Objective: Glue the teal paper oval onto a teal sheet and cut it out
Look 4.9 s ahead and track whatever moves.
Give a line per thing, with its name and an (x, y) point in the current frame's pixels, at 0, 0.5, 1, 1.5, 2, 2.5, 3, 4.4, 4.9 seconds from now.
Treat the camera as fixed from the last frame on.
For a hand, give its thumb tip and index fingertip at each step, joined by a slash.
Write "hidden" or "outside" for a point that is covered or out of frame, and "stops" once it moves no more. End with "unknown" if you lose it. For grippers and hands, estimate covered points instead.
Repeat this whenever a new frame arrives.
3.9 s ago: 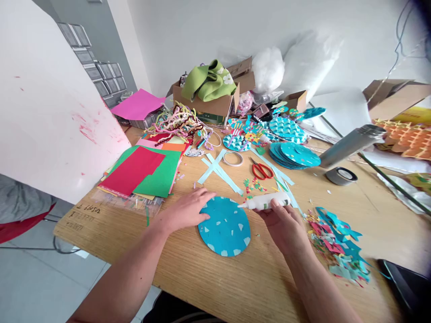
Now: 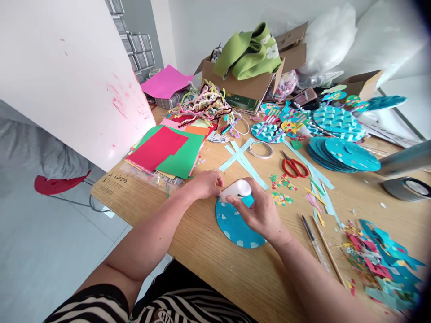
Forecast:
white glue bottle: (236, 191) (234, 192) (233, 194) (237, 208) (239, 217) (248, 222) (261, 234) (299, 242) (298, 234)
right hand: (227, 196)/(233, 192) (225, 198)/(231, 194) (225, 200)/(230, 196) (229, 213)/(235, 209) (231, 222)/(237, 217) (241, 227)/(249, 225) (255, 239)/(258, 232) (284, 247)/(287, 240) (290, 238)/(294, 232)

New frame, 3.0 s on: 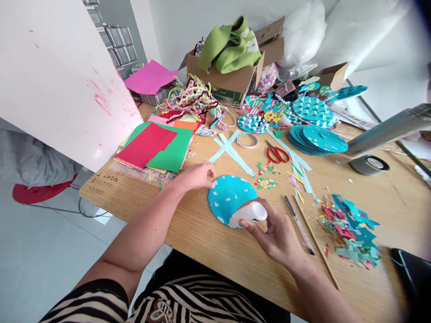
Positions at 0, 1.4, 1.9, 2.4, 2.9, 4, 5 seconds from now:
white glue bottle: (249, 214) (281, 216) (280, 210) (289, 207) (286, 201) (289, 182) (270, 168)
left hand: (212, 187)/(213, 179) (215, 186)/(213, 179) (214, 186)/(213, 178) (214, 185)/(214, 177) (214, 185)/(216, 178) (248, 209)/(250, 208) (247, 209)/(247, 210)
right hand: (243, 218)/(246, 212) (268, 222)/(271, 216) (273, 214)/(277, 209) (278, 211)/(282, 207) (278, 203)/(284, 201) (277, 184)/(286, 188) (263, 170)/(271, 173)

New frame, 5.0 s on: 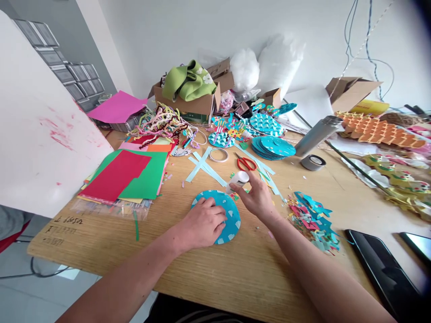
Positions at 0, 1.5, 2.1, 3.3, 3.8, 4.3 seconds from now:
white glue bottle: (238, 180) (210, 177) (202, 183) (228, 176) (229, 174) (235, 172)
left hand: (226, 225)/(227, 224) (223, 229)/(220, 229) (221, 229)/(219, 230) unknown
right hand: (233, 183)/(240, 185) (203, 181)/(210, 181) (198, 187)/(205, 185) (221, 181)/(230, 182) (222, 178)/(230, 179) (228, 176)/(235, 177)

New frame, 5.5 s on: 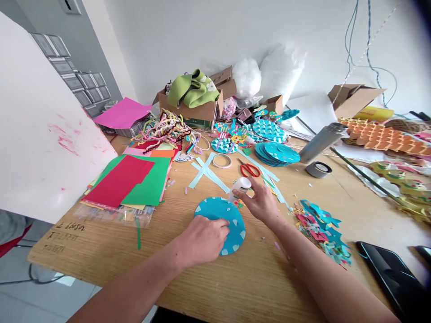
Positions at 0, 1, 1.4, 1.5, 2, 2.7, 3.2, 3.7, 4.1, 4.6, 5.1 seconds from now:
white glue bottle: (240, 188) (255, 205) (271, 215) (256, 223) (229, 230) (201, 204) (207, 212) (210, 217) (210, 217) (213, 221) (214, 221)
clear pen with black ends: hidden hidden hidden hidden (295, 248) (295, 248) (285, 233) (305, 260) (375, 276) hidden hidden
left hand: (225, 237)/(227, 238) (225, 236)/(230, 235) (235, 235)/(236, 232) (244, 240)/(240, 221) (248, 251)/(245, 215) (212, 199)/(213, 203) (225, 218)/(214, 214) (227, 223)/(219, 221) (231, 229)/(219, 222) stops
right hand: (234, 189)/(241, 191) (249, 208)/(256, 209) (279, 208)/(274, 210) (267, 217)/(258, 218) (242, 222)/(231, 220) (282, 237)/(282, 240) (279, 238)/(283, 242) (288, 233)/(273, 226) (299, 232)/(292, 224) (284, 249)/(271, 243) (279, 249)/(267, 245)

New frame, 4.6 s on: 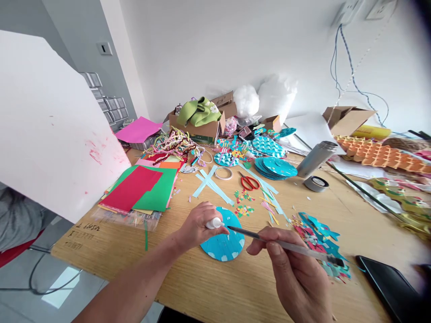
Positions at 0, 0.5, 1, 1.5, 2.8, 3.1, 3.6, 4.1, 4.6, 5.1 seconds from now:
white glue bottle: (213, 223) (215, 225) (216, 225) (215, 222) (257, 191) (237, 194) (222, 194) (221, 197) (223, 195) (219, 198)
clear pen with black ends: (286, 245) (279, 245) (278, 242) (290, 253) (262, 231) stops
left hand: (230, 233)/(220, 227) (231, 234)/(220, 227) (229, 232)/(220, 225) (230, 230)/(220, 224) (217, 215)/(219, 218) (210, 227)/(217, 227) (207, 226)/(213, 230) (204, 227)/(206, 233) stops
right hand: (269, 242)/(259, 236) (265, 243)/(255, 238) (266, 240)/(257, 235) (271, 247)/(263, 241) (243, 194)/(245, 193) (227, 198)/(232, 204) (215, 198)/(222, 197) (213, 200)/(221, 200) (216, 199)/(223, 198) (213, 201)/(219, 201)

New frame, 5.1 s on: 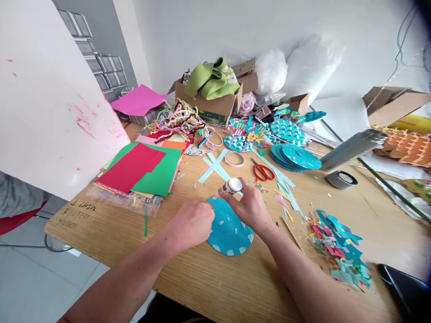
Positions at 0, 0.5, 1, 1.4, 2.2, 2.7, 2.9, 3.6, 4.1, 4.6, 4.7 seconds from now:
white glue bottle: (230, 188) (225, 190) (224, 191) (222, 193) (229, 193) (264, 212) (268, 220) (268, 221) (266, 221) stops
left hand: (208, 219)/(210, 224) (206, 220)/(206, 225) (200, 213)/(206, 216) (199, 211)/(197, 212) (199, 214)/(193, 213) (202, 196)/(199, 202) (207, 192)/(204, 203) (204, 194)/(200, 201) (209, 197)/(204, 202) (209, 195)/(207, 200) (209, 195)/(206, 199)
right hand: (223, 191)/(229, 192) (216, 195)/(223, 194) (217, 196)/(223, 195) (214, 198)/(221, 198) (220, 198)/(226, 196) (265, 210)/(263, 207) (270, 219)/(267, 214) (271, 219)/(268, 216) (268, 220)/(267, 217) (269, 222)/(268, 222) (268, 222)/(268, 222)

